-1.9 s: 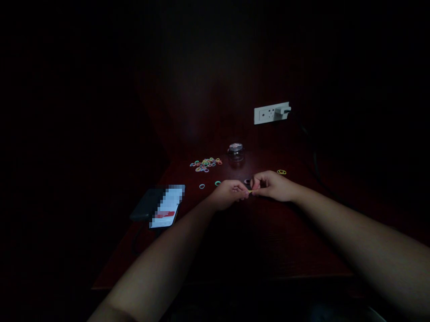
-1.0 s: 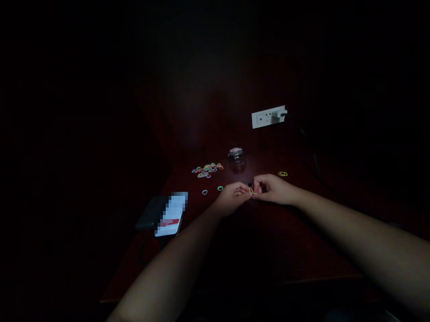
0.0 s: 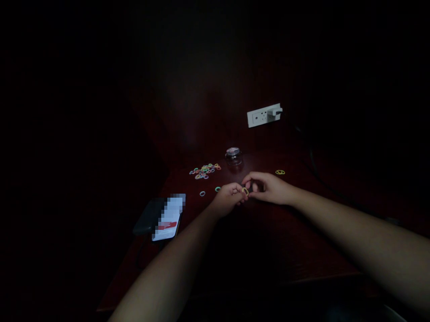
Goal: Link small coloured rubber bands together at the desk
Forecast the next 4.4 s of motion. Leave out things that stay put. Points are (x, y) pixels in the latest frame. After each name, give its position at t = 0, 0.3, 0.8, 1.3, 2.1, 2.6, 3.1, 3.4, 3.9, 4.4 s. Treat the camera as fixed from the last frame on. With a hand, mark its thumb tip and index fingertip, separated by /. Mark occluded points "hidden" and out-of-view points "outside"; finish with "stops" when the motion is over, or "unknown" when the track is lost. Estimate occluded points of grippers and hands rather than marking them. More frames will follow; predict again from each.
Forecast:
right hand: (249, 196)/(243, 187) (248, 196)/(243, 189) (249, 197)/(243, 189) (248, 195)/(246, 192) (248, 192)/(248, 192) (249, 192)/(249, 192) (252, 188)/(253, 189) (252, 191)/(254, 192) (254, 189)/(256, 188) (251, 194)/(255, 193)

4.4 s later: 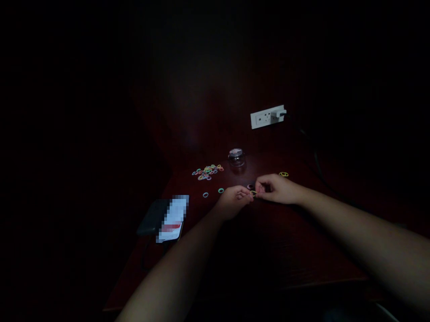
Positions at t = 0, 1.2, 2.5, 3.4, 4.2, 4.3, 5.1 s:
right hand: (256, 196)/(260, 196) (256, 198)/(251, 195) (255, 195)/(256, 194) (256, 195)/(256, 194) (255, 197)/(255, 195) (255, 197)/(256, 195) (255, 199)/(259, 197)

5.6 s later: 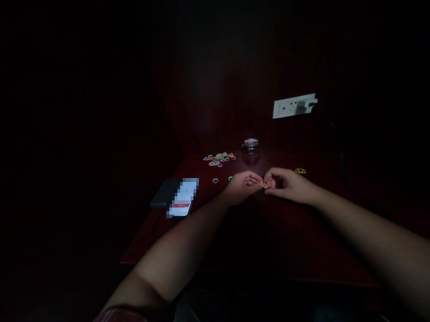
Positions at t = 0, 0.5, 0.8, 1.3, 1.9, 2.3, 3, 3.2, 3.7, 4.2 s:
right hand: (266, 193)/(266, 186) (265, 185)/(260, 180) (265, 186)/(261, 183) (265, 185)/(267, 185) (267, 185)/(265, 184) (267, 184)/(264, 184) (266, 183)/(265, 186) (266, 184)/(265, 185) (267, 182)/(268, 185) (267, 181)/(269, 185)

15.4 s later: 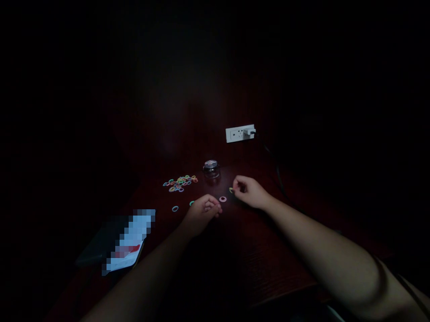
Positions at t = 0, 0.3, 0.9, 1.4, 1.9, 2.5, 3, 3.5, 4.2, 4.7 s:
yellow rubber band: (232, 191) (255, 177) (252, 186) stops
left hand: (221, 207)/(219, 207) (221, 207)/(219, 207) (222, 208)/(220, 208) (222, 210)/(221, 209) (222, 211)/(221, 210) (222, 215)/(216, 221) (182, 196)/(182, 189) (185, 193)/(188, 190) (188, 189)/(189, 191) (190, 184)/(195, 181)
right hand: (235, 192)/(236, 192) (254, 175)/(255, 176) (254, 187)/(253, 186) (252, 187)/(253, 188) (260, 180)/(255, 179) (226, 198)/(237, 207) (229, 217)/(240, 221) (231, 219)/(240, 222) (224, 238)/(231, 237) (223, 227)/(234, 227)

